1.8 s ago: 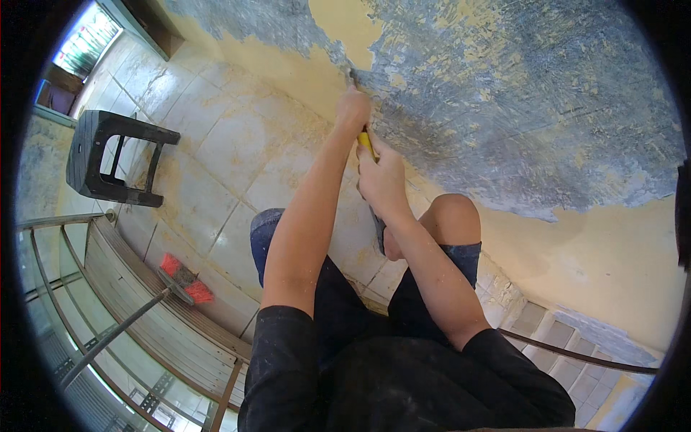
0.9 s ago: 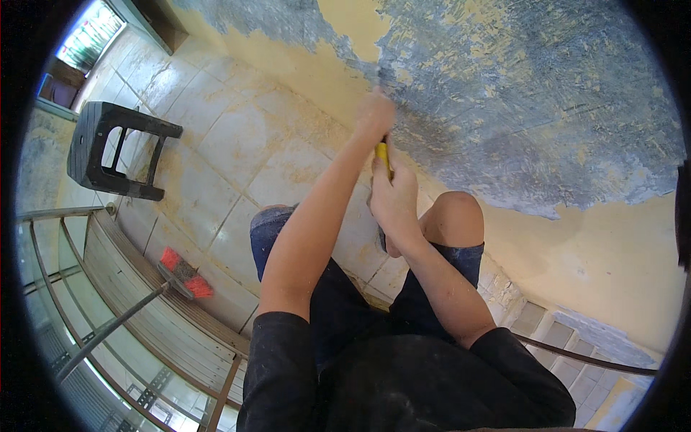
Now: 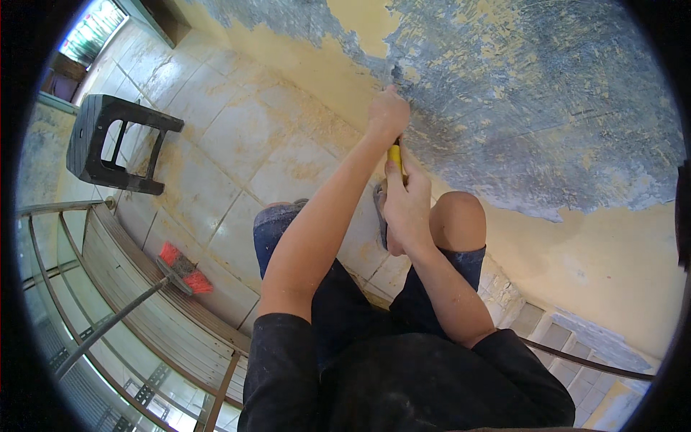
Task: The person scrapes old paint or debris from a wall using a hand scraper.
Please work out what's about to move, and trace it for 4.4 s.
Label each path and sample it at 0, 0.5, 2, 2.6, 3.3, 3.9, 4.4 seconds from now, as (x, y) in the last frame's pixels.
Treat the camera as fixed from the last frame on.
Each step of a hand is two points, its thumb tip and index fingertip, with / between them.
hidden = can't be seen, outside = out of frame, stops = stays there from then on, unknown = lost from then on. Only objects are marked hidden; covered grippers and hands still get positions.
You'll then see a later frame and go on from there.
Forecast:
yellow-handled paint scraper: (394, 148) (369, 119) (387, 137) (365, 113) (398, 147) (364, 111) (399, 143)
left hand: (396, 103)/(391, 104) (369, 93)/(363, 94) (389, 94)/(387, 98) (365, 88)/(361, 88) (396, 93)/(395, 95) (364, 83)/(362, 85) (397, 88)/(396, 91)
right hand: (391, 164)/(396, 143) (376, 134)/(374, 120) (386, 154)/(387, 135) (374, 124)/(375, 107) (402, 165)/(402, 145) (368, 119)/(369, 101) (401, 158)/(404, 135)

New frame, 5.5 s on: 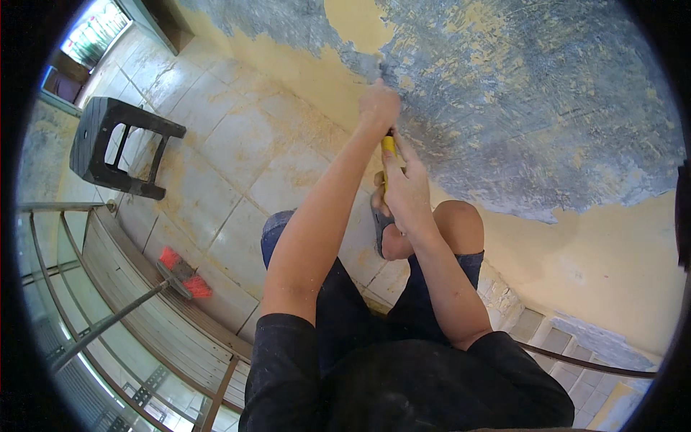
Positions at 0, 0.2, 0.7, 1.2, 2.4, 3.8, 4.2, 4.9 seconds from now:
yellow-handled paint scraper: (388, 139) (398, 146) (387, 140) (385, 129) (393, 144) (390, 136) (353, 103) (392, 137)
left hand: (388, 96)/(383, 98) (396, 100)/(392, 101) (384, 92)/(383, 95) (382, 87)/(376, 88) (395, 93)/(392, 96) (392, 87)/(388, 90) (351, 71)/(347, 72) (391, 87)/(387, 89)
right hand: (389, 152)/(391, 132) (401, 163)/(403, 141) (389, 148)/(389, 127) (385, 142)/(385, 124) (394, 159)/(394, 138) (393, 150)/(392, 130) (356, 108)/(355, 99) (398, 150)/(397, 129)

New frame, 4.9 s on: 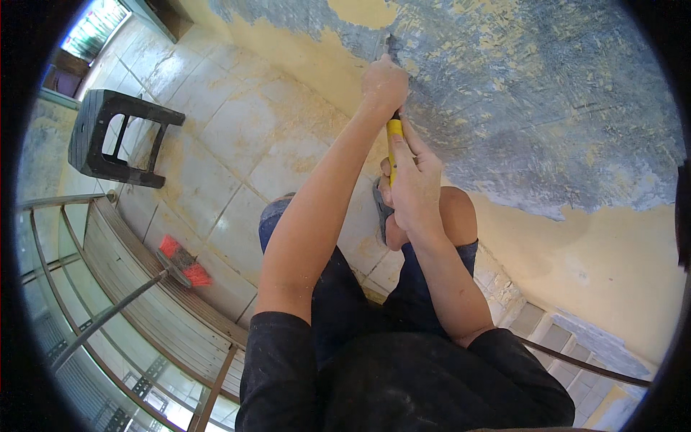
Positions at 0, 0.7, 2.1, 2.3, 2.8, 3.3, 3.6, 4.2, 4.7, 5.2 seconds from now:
yellow-handled paint scraper: (394, 123) (360, 93) (399, 130) (394, 120) (370, 100) (374, 110) (381, 121) (357, 90) (377, 113) (354, 79)
left hand: (394, 71)/(391, 73) (359, 59)/(354, 61) (396, 61)/(397, 75) (389, 57)/(389, 69) (368, 62)/(365, 63) (380, 65)/(380, 71) (380, 56)/(380, 69) (359, 57)/(356, 59) (377, 56)/(377, 63) (353, 47)/(347, 46)
right hand: (400, 138)/(400, 115) (359, 100)/(359, 86) (403, 138)/(403, 117) (397, 130)/(397, 109) (367, 108)/(367, 91) (372, 120)/(374, 105) (381, 125)/(381, 110) (355, 95)/(356, 83) (378, 121)/(379, 104) (351, 83)/(351, 72)

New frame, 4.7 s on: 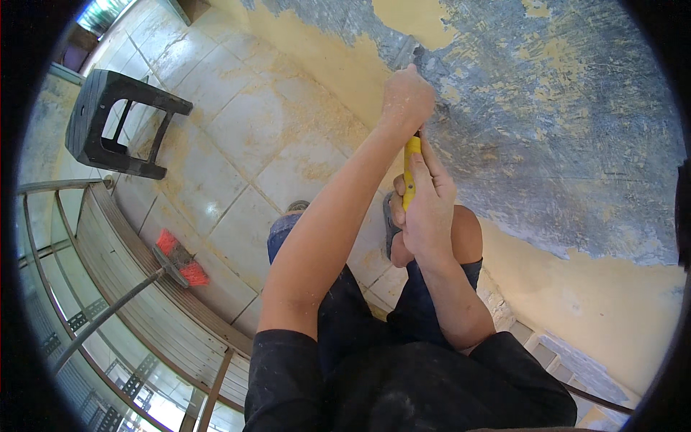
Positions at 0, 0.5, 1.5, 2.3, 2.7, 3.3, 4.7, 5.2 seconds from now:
yellow-handled paint scraper: (413, 140) (391, 97) (403, 99) (439, 160) (429, 153) (423, 159) (408, 128) (427, 156)
left hand: (419, 77)/(415, 82) (390, 60)/(382, 57) (399, 75)/(394, 67) (445, 94)/(438, 94) (434, 82)/(425, 96) (439, 94)/(430, 91) (415, 85)/(407, 81) (437, 87)/(429, 100)
right hand: (421, 156)/(420, 133) (397, 109)/(393, 93) (414, 116)/(408, 101) (448, 182)/(448, 153) (440, 170)/(437, 144) (430, 175)/(425, 151) (416, 147)/(412, 125) (434, 178)/(429, 153)

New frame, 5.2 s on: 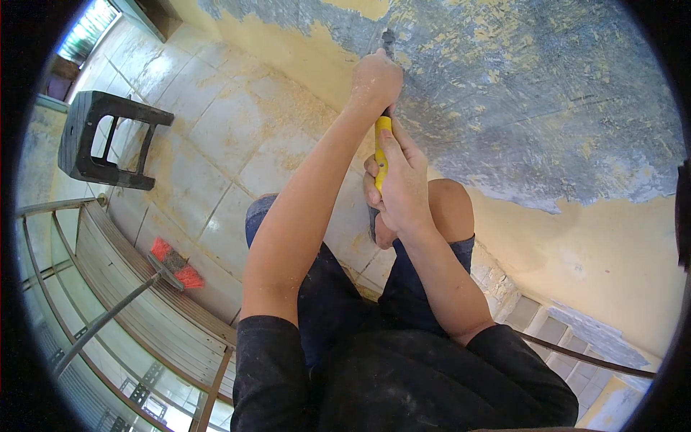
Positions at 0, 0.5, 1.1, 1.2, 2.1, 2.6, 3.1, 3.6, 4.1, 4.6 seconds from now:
yellow-handled paint scraper: (384, 120) (379, 118) (380, 121) (381, 121) (382, 118) (370, 93) (389, 122) (379, 119) (383, 117) (385, 118)
left hand: (387, 55)/(384, 71) (382, 57)/(379, 66) (387, 67)/(380, 66) (390, 67)/(384, 67) (389, 59)/(383, 63) (371, 51)/(368, 53) (394, 65)/(389, 62) (384, 53)/(378, 63) (391, 62)/(381, 60) (393, 53)/(386, 61)
right hand: (386, 133)/(382, 113) (383, 124)/(379, 107) (381, 128)/(380, 111) (382, 131)/(381, 112) (382, 127)/(377, 109) (377, 102)/(371, 87) (391, 133)/(384, 114) (379, 125)/(374, 110) (384, 129)/(382, 107) (390, 128)/(388, 107)

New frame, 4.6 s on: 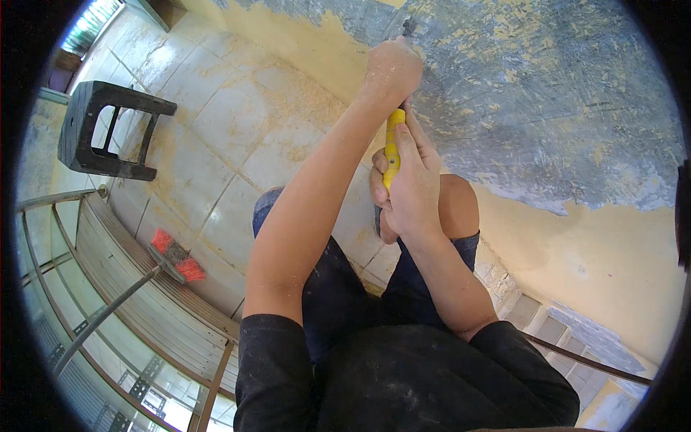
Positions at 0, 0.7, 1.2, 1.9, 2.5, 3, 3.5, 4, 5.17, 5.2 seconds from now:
yellow-handled paint scraper: (398, 112) (402, 111) (390, 108) (407, 110) (409, 106) (409, 100) (405, 105) (386, 79) (403, 115) (404, 115)
left hand: (408, 46)/(399, 54) (411, 46)/(403, 53) (405, 56)/(395, 59) (415, 52)/(405, 51) (413, 46)/(406, 49) (408, 39)/(401, 46) (411, 54)/(399, 47) (385, 55)/(380, 55) (411, 45)/(408, 60) (410, 44)/(409, 61)
right hand: (407, 123)/(403, 101) (408, 126)/(403, 103) (394, 119)/(389, 98) (419, 135)/(411, 107) (420, 127)/(413, 102) (417, 122)/(409, 98) (413, 123)/(403, 99) (400, 90)/(389, 79) (408, 127)/(397, 106) (410, 127)/(399, 107)

